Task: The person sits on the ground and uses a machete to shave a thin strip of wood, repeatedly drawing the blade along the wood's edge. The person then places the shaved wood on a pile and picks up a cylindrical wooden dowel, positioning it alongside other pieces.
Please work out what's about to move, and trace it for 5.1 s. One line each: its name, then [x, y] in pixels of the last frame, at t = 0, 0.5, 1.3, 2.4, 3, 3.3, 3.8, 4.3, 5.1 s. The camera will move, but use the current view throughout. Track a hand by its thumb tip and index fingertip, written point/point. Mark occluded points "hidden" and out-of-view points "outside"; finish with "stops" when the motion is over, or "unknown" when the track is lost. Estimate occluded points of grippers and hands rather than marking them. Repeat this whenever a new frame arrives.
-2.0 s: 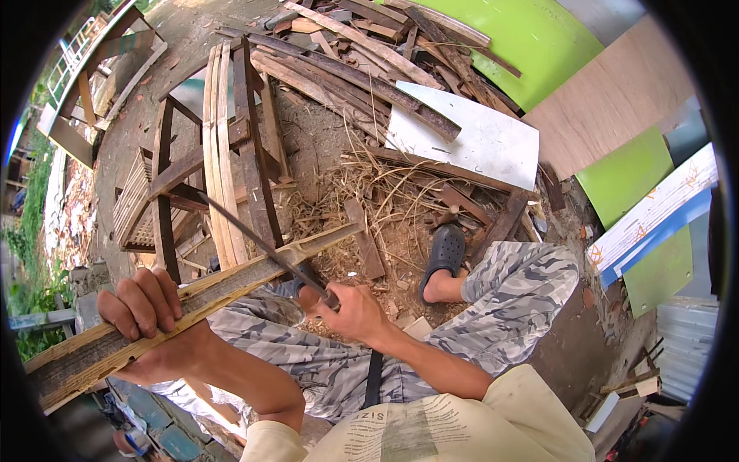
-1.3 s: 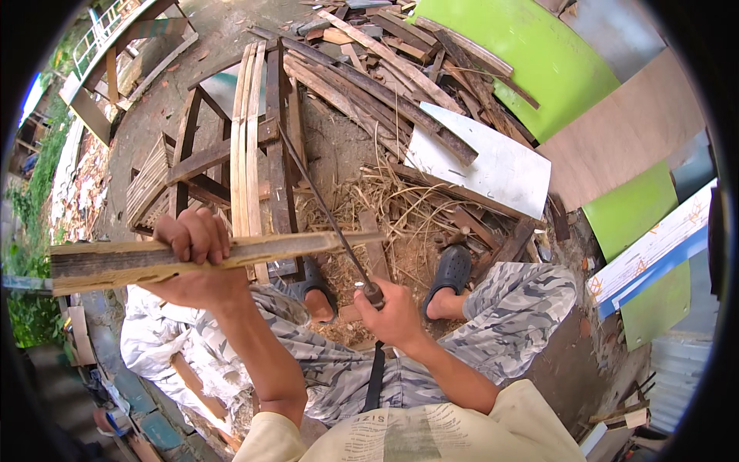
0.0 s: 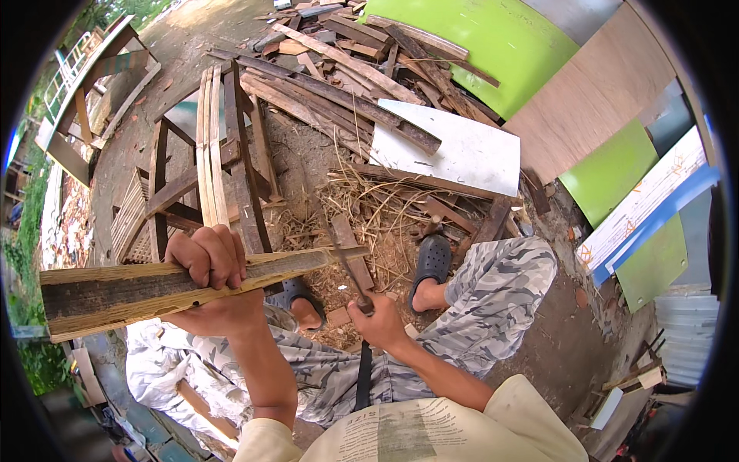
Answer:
machete: [338, 254] [334, 234] [328, 233] [336, 256] [342, 234] [338, 215] [340, 258] [290, 254] [333, 254]
split bamboo strip: [242, 273] [237, 270] [242, 266] [249, 261] [255, 260] [260, 259] [260, 262] [264, 266] [270, 271]
left hand: [129, 293]/[195, 281] [127, 286]/[186, 276] [132, 272]/[190, 270] [139, 267]/[203, 266] [148, 269]/[212, 263] [148, 272]/[218, 261] [142, 273]/[207, 267] [143, 279]/[205, 275] [151, 291]/[210, 284]
right hand: [351, 304]/[358, 308] [354, 299]/[363, 304] [348, 298]/[356, 302] [356, 297]/[364, 300] [361, 295]/[368, 297] [364, 290]/[371, 292] [357, 296]/[365, 298] [342, 304]/[350, 302] [356, 304]/[366, 304]

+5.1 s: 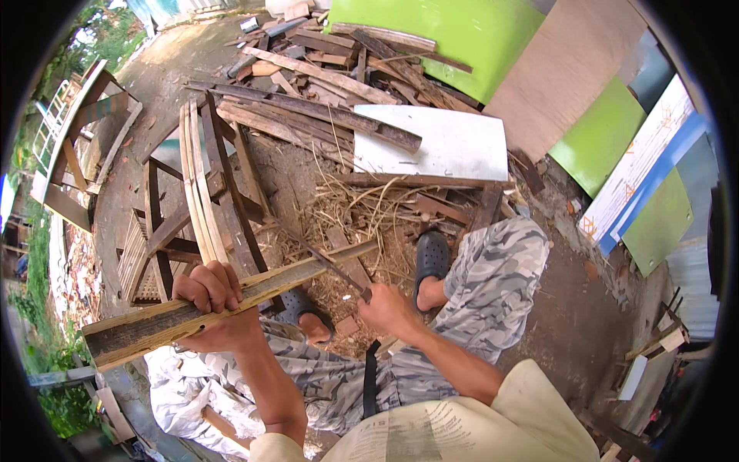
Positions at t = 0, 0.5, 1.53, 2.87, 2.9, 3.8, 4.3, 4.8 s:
machete: [327, 263] [278, 284] [318, 278] [323, 262] [323, 262] [370, 240] [300, 312] [247, 320]
split bamboo strip: [254, 290] [252, 293] [250, 288] [255, 281] [257, 280] [224, 322] [217, 329] [218, 329]
left hand: [153, 320]/[203, 308] [151, 313]/[201, 303] [157, 308]/[208, 302] [141, 307]/[183, 307] [141, 306]/[183, 306] [94, 387]/[127, 377] [115, 422]/[142, 375] [116, 426]/[141, 379]
right hand: [355, 308]/[365, 307] [345, 316]/[354, 308] [354, 312]/[363, 307] [349, 309]/[357, 307] [348, 308]/[356, 306] [381, 285]/[389, 288] [330, 332]/[340, 328] [312, 346]/[320, 342]

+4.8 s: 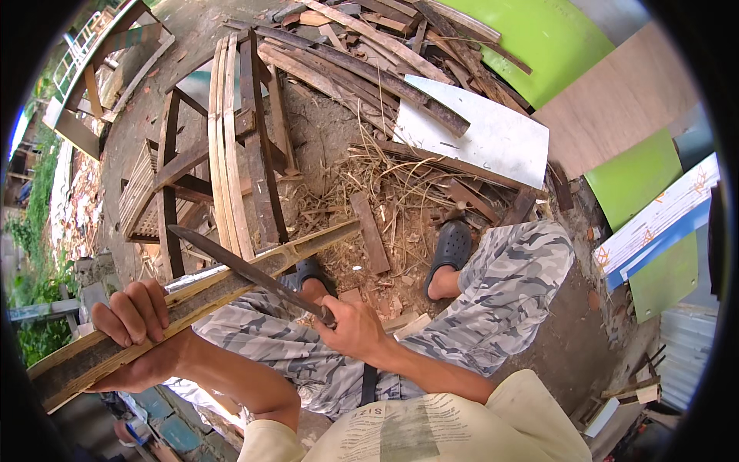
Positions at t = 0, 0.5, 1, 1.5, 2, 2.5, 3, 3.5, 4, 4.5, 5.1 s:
machete: [254, 275] [297, 262] [262, 275] [323, 252] [357, 249] [284, 258] [302, 242] [338, 258] [322, 246] [331, 254] [234, 263]
split bamboo strip: [225, 286] [225, 289] [223, 287] [226, 285] [223, 278] [224, 279] [217, 285] [205, 290] [195, 280] stops
left hand: [90, 395]/[124, 339] [89, 390]/[124, 341] [83, 382]/[122, 332] [84, 385]/[121, 332] [77, 368]/[116, 318] [88, 381]/[123, 331] [93, 383]/[128, 330] [102, 389]/[124, 332] [88, 352]/[103, 270] [90, 358]/[107, 274] [83, 355]/[108, 258]
right hand: [321, 315]/[329, 312] [332, 311]/[343, 306] [324, 315]/[332, 310] [347, 300]/[359, 298] [377, 284]/[382, 283] [337, 301]/[344, 298] [331, 287]/[341, 286] [355, 291]/[364, 287] [347, 295]/[353, 287] [348, 293]/[356, 288] [300, 320]/[312, 308]

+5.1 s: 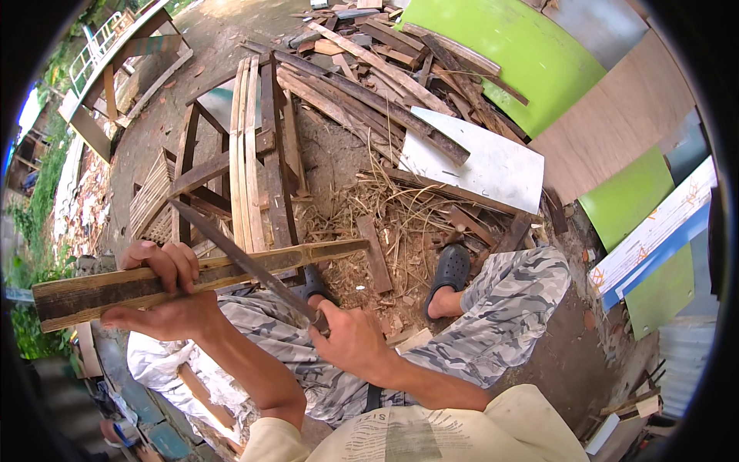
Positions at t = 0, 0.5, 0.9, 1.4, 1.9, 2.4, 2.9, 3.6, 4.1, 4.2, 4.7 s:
machete: [254, 268] [258, 268] [345, 264] [328, 265] [367, 267] [361, 265] [323, 258] [347, 263] [320, 257] [353, 260] [349, 252]
split bamboo strip: [225, 271] [229, 268] [234, 266] [246, 262] [248, 262] [253, 257] [253, 257] [252, 255] [260, 236] [261, 235] [248, 237]
left hand: [99, 329]/[143, 239] [99, 326]/[149, 237] [96, 325]/[142, 235] [90, 322]/[136, 238] [89, 321]/[132, 240] [82, 309]/[129, 240] [83, 303]/[127, 238] [82, 304]/[126, 241] [79, 257]/[133, 202] [80, 253]/[137, 200] [82, 261]/[136, 210]
right hand: [313, 325]/[325, 316] [320, 323]/[328, 313] [363, 299]/[370, 299] [355, 300]/[362, 301] [378, 296]/[384, 298] [374, 293]/[379, 295] [355, 288]/[362, 290] [373, 294]/[379, 295] [360, 292]/[365, 294] [366, 291]/[371, 295] [367, 285]/[374, 286]

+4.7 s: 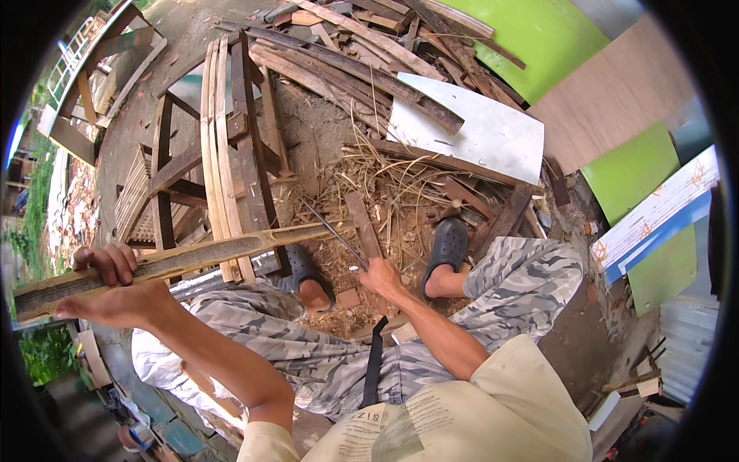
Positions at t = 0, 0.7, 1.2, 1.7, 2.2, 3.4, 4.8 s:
machete: [337, 236] [371, 249] [351, 247] [369, 249] [369, 230] [302, 122] [367, 88]
split bamboo strip: [211, 253] [209, 255] [222, 252] [222, 255] [173, 260] [280, 175] [270, 157]
left hand: [55, 320]/[92, 249] [54, 319]/[89, 252] [55, 333]/[88, 256] [53, 331]/[87, 255] [59, 313]/[84, 229] [245, 196]/[262, 180] [262, 160]/[262, 163]
right hand: [359, 270]/[366, 269] [381, 276]/[388, 275] [356, 276]/[361, 278] [376, 276]/[383, 278] [376, 245]/[388, 246] [322, 211]/[331, 203] [364, 174]/[367, 157]

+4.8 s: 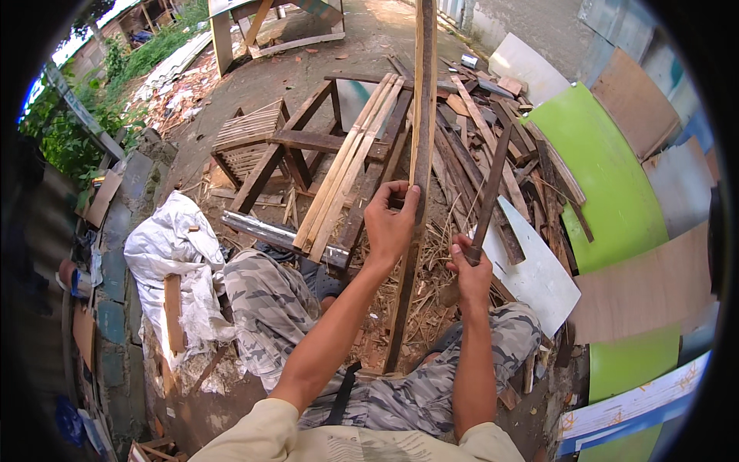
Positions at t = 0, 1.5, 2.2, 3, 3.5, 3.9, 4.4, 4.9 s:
machete: [491, 193] [484, 224] [581, 160] [597, 136] [652, 173] [611, 213] [563, 223] [565, 237]
split bamboo strip: [418, 191] [493, 214] [501, 220] [492, 216] [508, 173] [455, 182] [394, 230] [410, 231]
left hand: [414, 188]/[409, 190] [455, 248]/[448, 256] [449, 260]/[443, 274] [439, 262]/[436, 275] [483, 177]/[460, 199] [365, 182]/[332, 216] [346, 249]/[330, 262] [369, 240]/[354, 245]
right hand: [455, 245]/[461, 236] [506, 263]/[526, 278] [581, 206]/[593, 230] [626, 167]/[638, 187] [632, 177]/[614, 187] [586, 208]/[566, 199] [543, 212]/[534, 218] [557, 218]/[552, 225]

